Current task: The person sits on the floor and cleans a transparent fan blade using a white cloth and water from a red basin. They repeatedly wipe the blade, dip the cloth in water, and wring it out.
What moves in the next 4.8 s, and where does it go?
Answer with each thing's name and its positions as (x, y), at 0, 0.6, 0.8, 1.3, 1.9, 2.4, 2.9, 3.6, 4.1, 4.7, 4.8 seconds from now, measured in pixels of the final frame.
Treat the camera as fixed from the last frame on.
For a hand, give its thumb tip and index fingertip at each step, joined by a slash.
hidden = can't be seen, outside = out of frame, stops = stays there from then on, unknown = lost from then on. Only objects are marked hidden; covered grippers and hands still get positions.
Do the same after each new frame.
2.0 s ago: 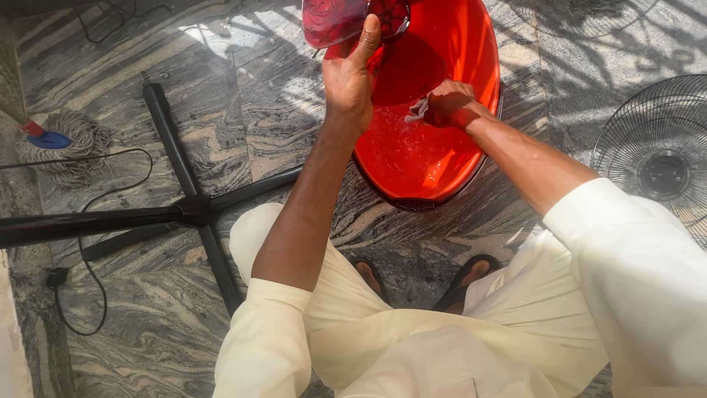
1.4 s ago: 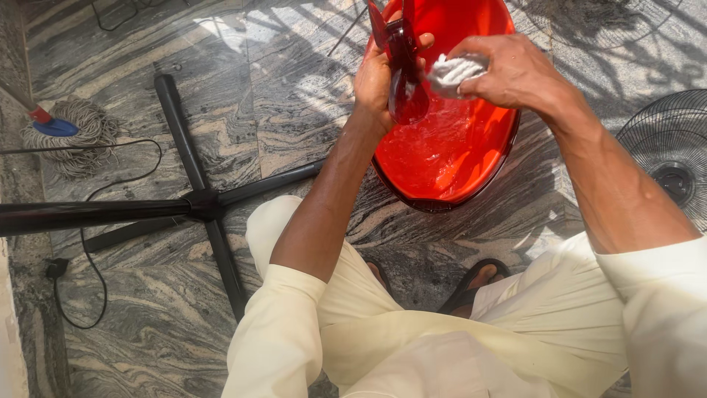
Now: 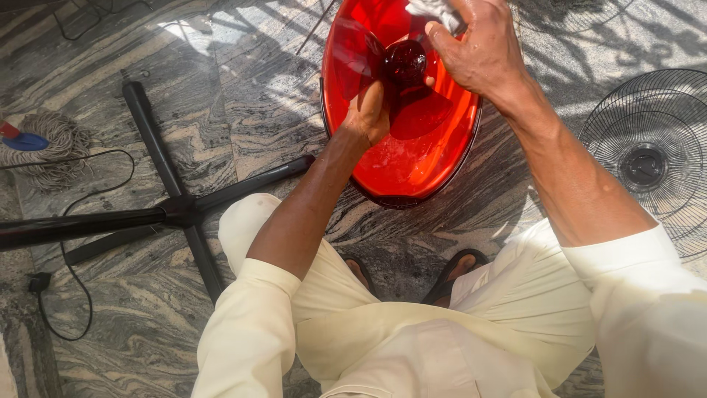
transparent reddish fan blade: (402, 64) (393, 69) (405, 75) (419, 59) (404, 45) (367, 33) (361, 31) (399, 38) (355, 43) (413, 91) (415, 96)
white cloth: (433, 11) (411, 21) (438, 20) (432, 15) (451, 16) (417, 42) (414, 39) (403, 110) (398, 143) (410, 64) (400, 73)
left hand: (389, 71)/(406, 61) (366, 41)/(404, 69) (381, 47)/(409, 59) (411, 74)/(394, 27) (411, 81)/(393, 25) (387, 50)/(376, 19) (368, 34)/(360, 13) (402, 61)/(376, 10) (364, 29)/(367, 24) (401, 69)/(415, 80) (410, 76)/(416, 77)
right hand: (432, 27)/(429, 2) (441, 31)/(424, 9) (442, 19)/(438, 0) (455, 10)/(458, 18) (446, 23)/(446, 4) (433, 52)/(433, 24) (414, 46)/(418, 21) (382, 106)/(382, 90) (408, 135)/(387, 128) (400, 54)/(398, 40) (390, 58)/(392, 48)

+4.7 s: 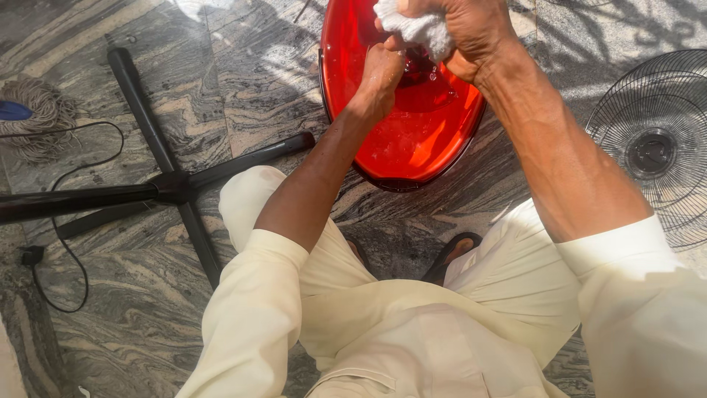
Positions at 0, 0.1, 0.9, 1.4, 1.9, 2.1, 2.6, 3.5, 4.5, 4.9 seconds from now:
transparent reddish fan blade: (413, 64) (420, 71) hidden hidden (429, 65) (429, 53) (428, 49) (418, 68) stops
white cloth: (415, 24) (404, 36) (396, 47) (408, 45) (446, 22) (441, 19) (441, 35) (437, 19) outside (436, 14)
left hand: (402, 41)/(415, 53) (410, 50)/(416, 51) (419, 82)/(414, 76) (408, 86)/(400, 89) (413, 68)/(393, 49) (408, 55)/(392, 36) (414, 52)/(387, 31) (389, 29)/(371, 14) (424, 16)/outside (431, 28)/outside
right hand: (406, 13)/outside (395, 18)/(396, 9) (377, 42)/(378, 35) (392, 17)/(393, 13) outside (422, 11)/outside outside/(428, 12) outside (440, 13)/outside (464, 12)/(472, 19)

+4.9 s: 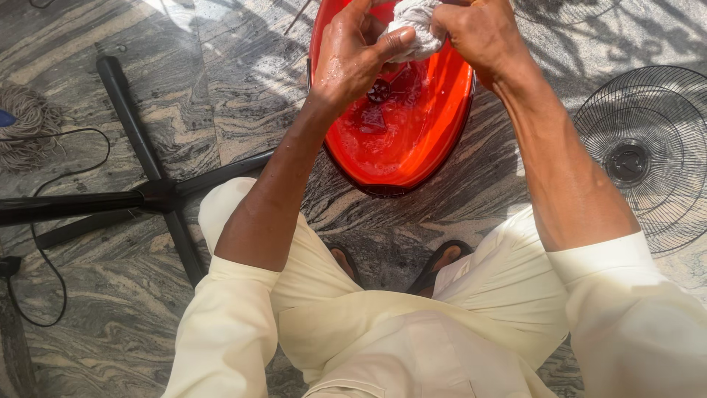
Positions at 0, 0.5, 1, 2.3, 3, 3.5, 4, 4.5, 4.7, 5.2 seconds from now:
white cloth: (413, 29) (408, 15) (406, 31) (428, 61) (397, 57) (422, 41) (435, 77) (428, 84) (415, 78) (400, 67)
left hand: (407, 42)/(389, 2) (402, 38)/outside (401, 35)/outside (440, 94)/(415, 34) (383, 24)/(434, 57) (420, 57)/(404, 3) (450, 101)/(424, 138) (461, 108)/(430, 117) (432, 97)/(419, 107) (415, 75)/(394, 64)
right hand: (440, 27)/(448, 35) outside/(436, 16) (428, 19)/(434, 5) outside (441, 6)/(442, 4) (431, 18)/(448, 12) outside/(423, 1) outside/(398, 8) (402, 1)/outside outside/(403, 1)

